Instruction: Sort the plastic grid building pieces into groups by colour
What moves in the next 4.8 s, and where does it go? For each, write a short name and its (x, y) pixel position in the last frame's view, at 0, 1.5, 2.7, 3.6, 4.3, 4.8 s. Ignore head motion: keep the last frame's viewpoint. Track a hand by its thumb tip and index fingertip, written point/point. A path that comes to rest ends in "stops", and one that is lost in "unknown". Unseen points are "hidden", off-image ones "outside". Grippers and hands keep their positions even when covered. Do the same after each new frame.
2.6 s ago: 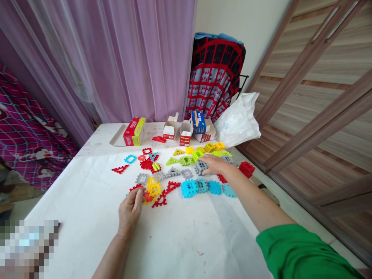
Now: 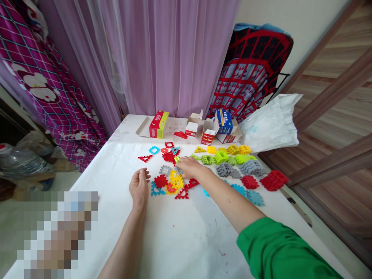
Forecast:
left hand: (143, 169)/(147, 170) (144, 169)/(147, 170) (147, 169)/(149, 170) (144, 169)/(147, 170) (162, 172)/(161, 171) (170, 177)/(165, 178)
right hand: (183, 176)/(177, 170) (200, 166)/(195, 156) unknown

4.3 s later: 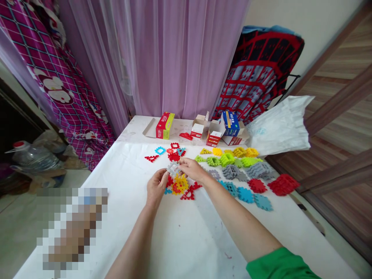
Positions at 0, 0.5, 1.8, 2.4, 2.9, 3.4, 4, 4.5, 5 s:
left hand: (169, 172)/(167, 171) (176, 177)/(171, 178) (166, 172)/(166, 176) (163, 173)/(164, 176) (162, 180)/(159, 175) (197, 176)/(195, 165) (199, 173)/(196, 168) (197, 174)/(196, 169) (183, 188)/(182, 180)
right hand: (178, 167)/(175, 166) (180, 175)/(176, 167) unknown

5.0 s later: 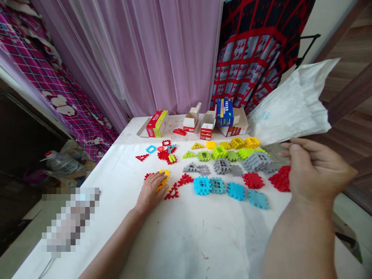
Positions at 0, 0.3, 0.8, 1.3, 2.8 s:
yellow square window piece: (163, 181) (163, 181) (162, 184) (160, 180) (197, 170)
left hand: (167, 186)/(168, 178) (152, 195)/(156, 192) (163, 190)/(162, 179) (163, 179)/(163, 178) (160, 173)/(160, 172)
right hand: (294, 146)/(291, 137) (285, 146)/(282, 136) (276, 146)/(275, 137) (283, 146)/(281, 137) (202, 179)/(196, 162)

